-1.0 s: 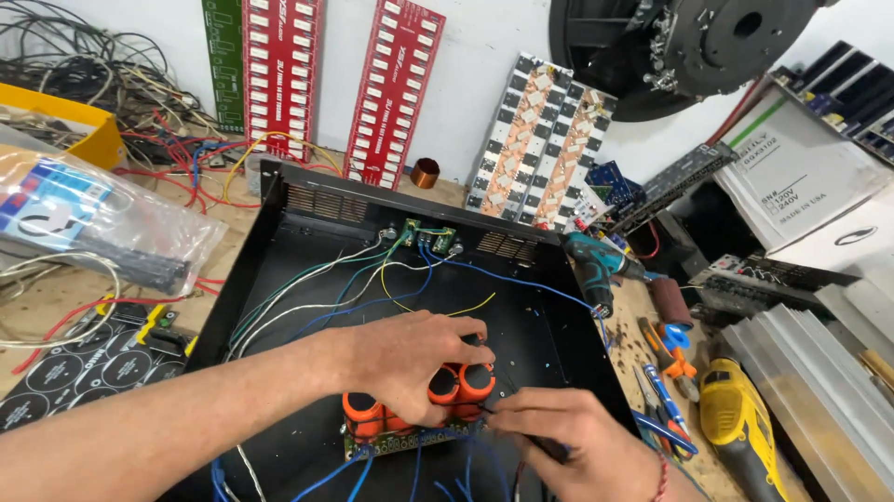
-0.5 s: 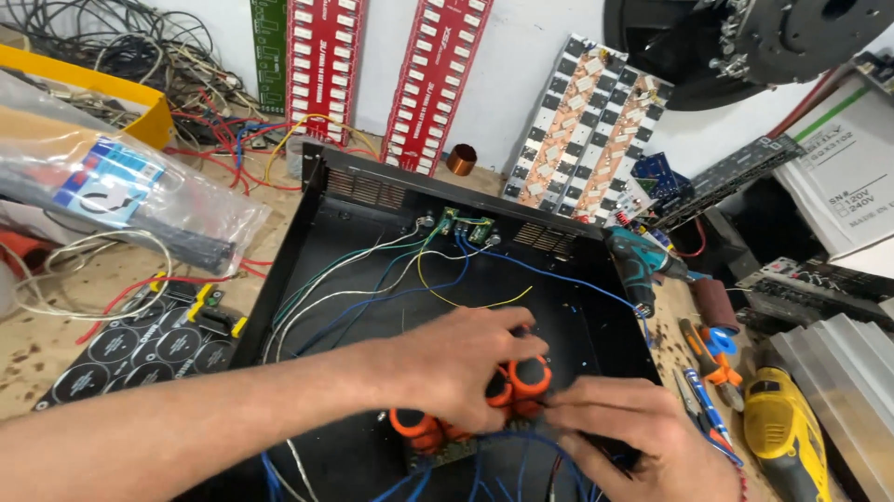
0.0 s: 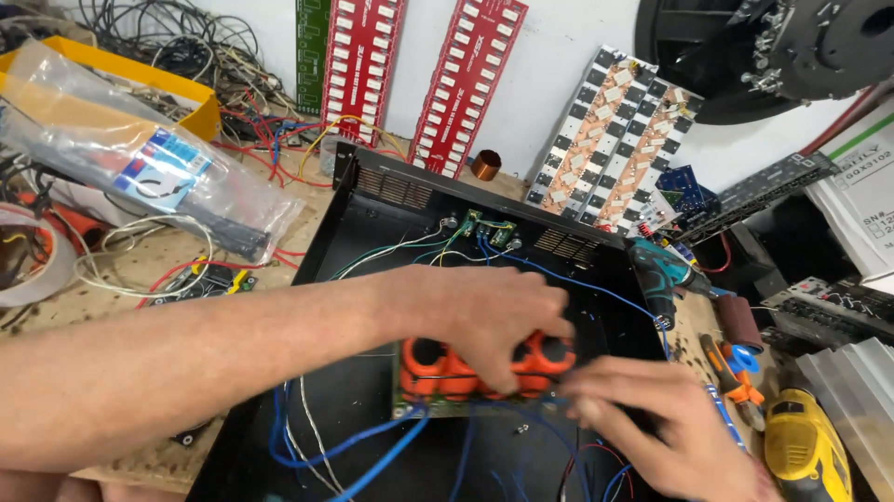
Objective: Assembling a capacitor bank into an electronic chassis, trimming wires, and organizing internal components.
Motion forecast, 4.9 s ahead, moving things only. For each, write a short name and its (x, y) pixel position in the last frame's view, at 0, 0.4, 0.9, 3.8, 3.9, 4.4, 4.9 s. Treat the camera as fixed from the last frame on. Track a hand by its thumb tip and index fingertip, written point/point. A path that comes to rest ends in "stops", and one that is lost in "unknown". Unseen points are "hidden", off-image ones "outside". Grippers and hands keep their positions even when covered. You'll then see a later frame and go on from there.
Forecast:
orange capacitor bank circuit board: (482, 368) (424, 374) (424, 378) (404, 334) (408, 336) (401, 366) (414, 361)
thin black hand tool: (617, 410) (535, 390) (538, 423) hidden (486, 358) hidden hidden
left hand: (509, 385)/(543, 349) (449, 385)/(486, 346) (499, 394)/(511, 377) (457, 349)/(494, 354) (452, 329)/(504, 338) (454, 360)/(476, 374) (470, 363)/(461, 363)
right hand: (575, 404)/(557, 406) (502, 393)/(491, 387) (510, 417)/(520, 443) unknown

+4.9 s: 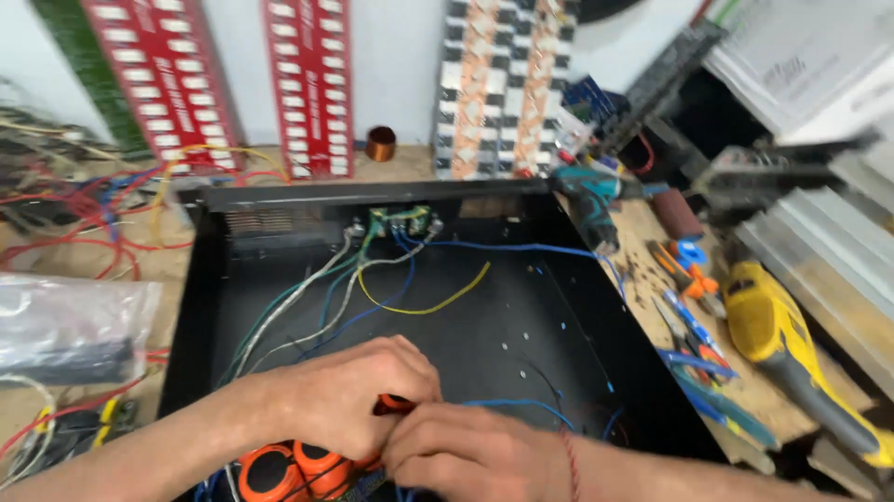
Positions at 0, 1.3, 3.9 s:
orange capacitor bank circuit board: (332, 453) (319, 456) (323, 432)
left hand: (405, 419)/(392, 428) (378, 434)/(403, 396) (379, 404)/(419, 404)
right hand: (437, 488)/(402, 478) (436, 449)/(411, 437) (457, 405)/(415, 415)

